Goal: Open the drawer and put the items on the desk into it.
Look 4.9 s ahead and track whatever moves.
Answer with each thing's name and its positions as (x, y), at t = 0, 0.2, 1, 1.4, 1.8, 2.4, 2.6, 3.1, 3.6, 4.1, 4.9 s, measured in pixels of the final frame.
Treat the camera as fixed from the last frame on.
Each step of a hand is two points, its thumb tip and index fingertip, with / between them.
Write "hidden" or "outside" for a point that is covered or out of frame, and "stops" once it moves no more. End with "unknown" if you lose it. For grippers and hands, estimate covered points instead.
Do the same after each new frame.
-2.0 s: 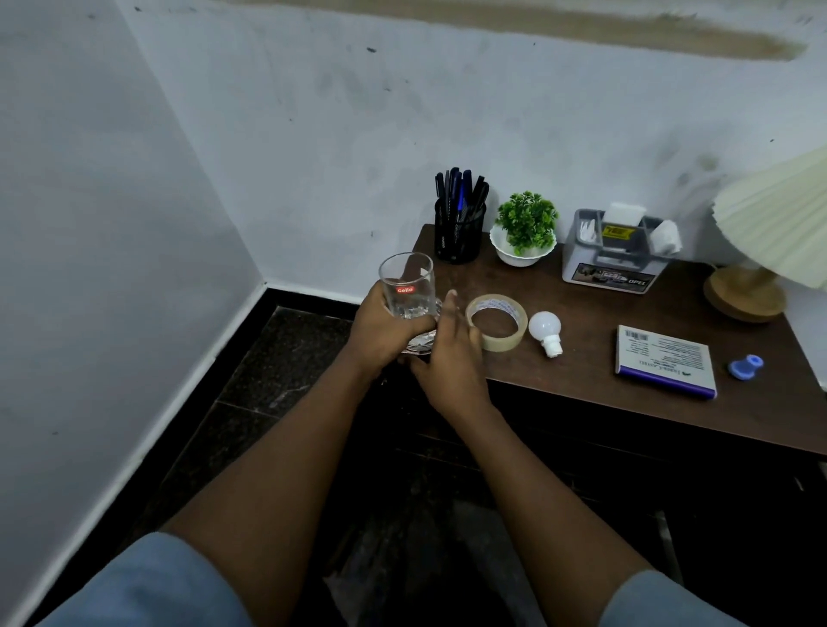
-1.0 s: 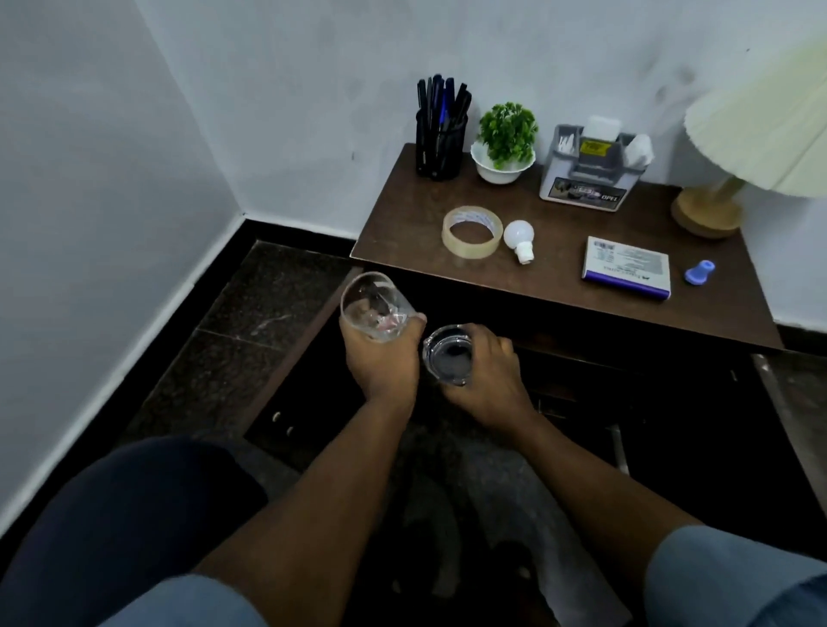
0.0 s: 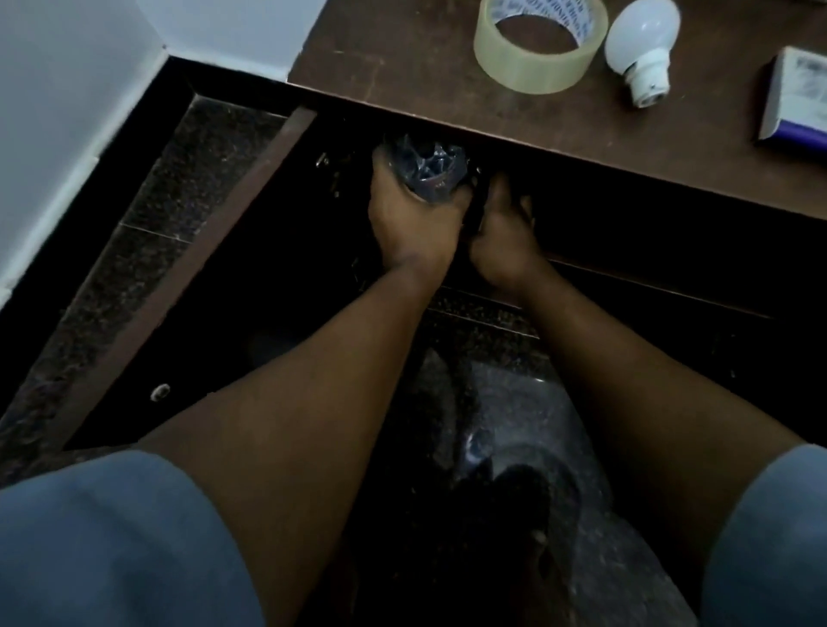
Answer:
roll of clear tape: (540, 36) (540, 36) (540, 36) (540, 36) (540, 36) (544, 46) (522, 70) (503, 262) (522, 214) (503, 205) (503, 205)
white light bulb: (643, 47) (643, 47) (643, 47) (643, 47) (643, 47) (648, 44) (707, 9) (601, 275) (596, 224) stops
white and blue flat box: (799, 101) (799, 101) (799, 101) (799, 101) (799, 101) (799, 101) (799, 101) (799, 101) (799, 101) (799, 101) outside
left hand: (471, 184)/(407, 139) (470, 187)/(414, 152) (437, 185)/(402, 165) (433, 188)/(392, 164) (519, 190)/(519, 241) (553, 96)/(532, 96) (539, 141)/(533, 147) (517, 301)/(512, 286) (491, 225)/(485, 235) (520, 269)/(513, 246) outside
right hand: (456, 227)/(486, 182) (474, 214)/(484, 186) (442, 182)/(461, 169) (450, 215)/(461, 195) (553, 256)/(544, 230) (643, 67)/(665, 76) (697, 44)/(692, 75) (605, 304)/(614, 307) (604, 227)/(611, 251) (607, 247)/(604, 263) outside

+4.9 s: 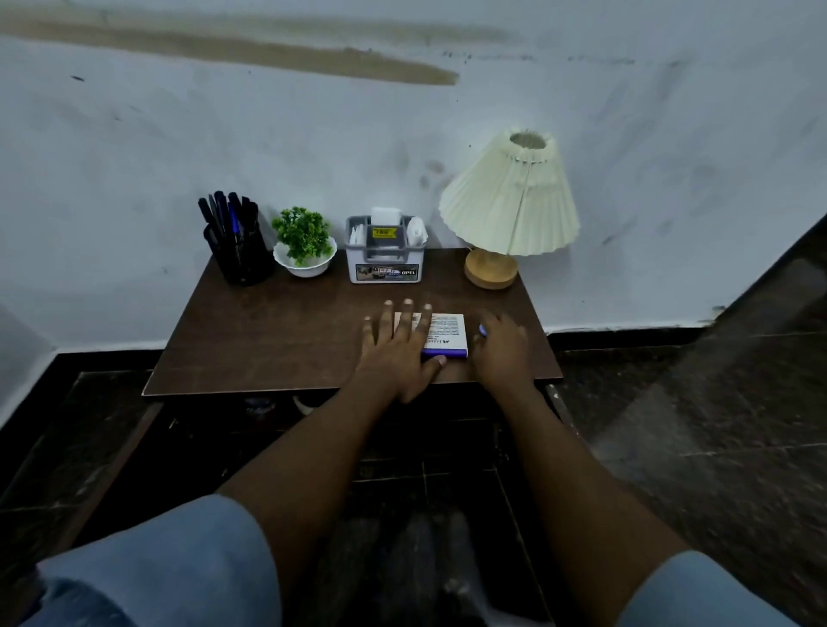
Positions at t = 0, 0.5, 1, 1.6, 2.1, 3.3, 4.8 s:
white and blue flat box: (435, 334) (423, 398) (412, 423) (414, 412) (416, 405) (403, 401) (403, 401)
small blue plastic piece: (483, 330) (496, 393) (469, 410) (451, 395) stops
dark wooden cabinet door: (129, 491) (129, 491) (129, 491) (129, 491) (129, 491) (137, 565) (290, 473)
left hand: (444, 354)/(426, 304) (443, 431)/(391, 389) (436, 428)/(382, 428) (425, 401)/(392, 387) (419, 433)/(395, 401) (231, 461)/(236, 447) (234, 428)/(244, 373)
right hand: (480, 335)/(478, 317) (492, 405)/(499, 388) (472, 414)/(472, 408) (460, 395)/(460, 395) (454, 395)/(457, 397) (267, 464)/(272, 436) (273, 473)/(254, 417)

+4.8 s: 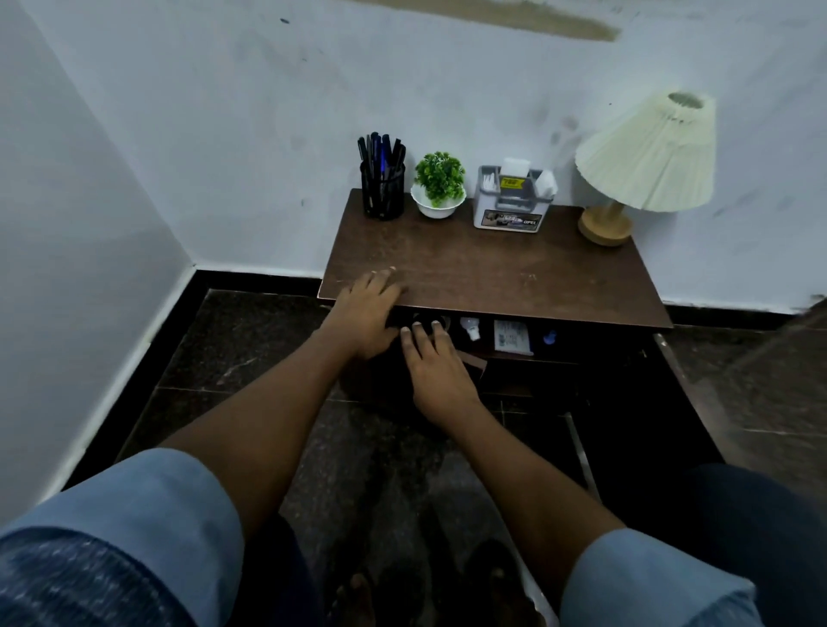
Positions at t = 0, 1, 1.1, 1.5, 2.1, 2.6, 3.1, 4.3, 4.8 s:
dark wooden cabinet door: (403, 385) (377, 343) stops
dark wooden cabinet door: (659, 433) (659, 433) (659, 433) (659, 433) (663, 469) (582, 436) (560, 419) (597, 357) (594, 352)
left hand: (393, 331)/(399, 289) (447, 315)/(455, 271) (461, 322)/(461, 270) (581, 366)/(589, 304) (672, 429)/(683, 348) (621, 416)/(599, 325) (575, 395)/(567, 303) (481, 349)/(477, 271) (484, 323)/(477, 272)
right hand: (421, 371)/(408, 325) (475, 319)/(473, 291) (474, 324)/(473, 293) (587, 353)/(611, 324) (685, 410)/(687, 413) (620, 383)/(640, 383) (587, 362)/(631, 334) (495, 338)/(526, 288) (503, 332)/(528, 296)

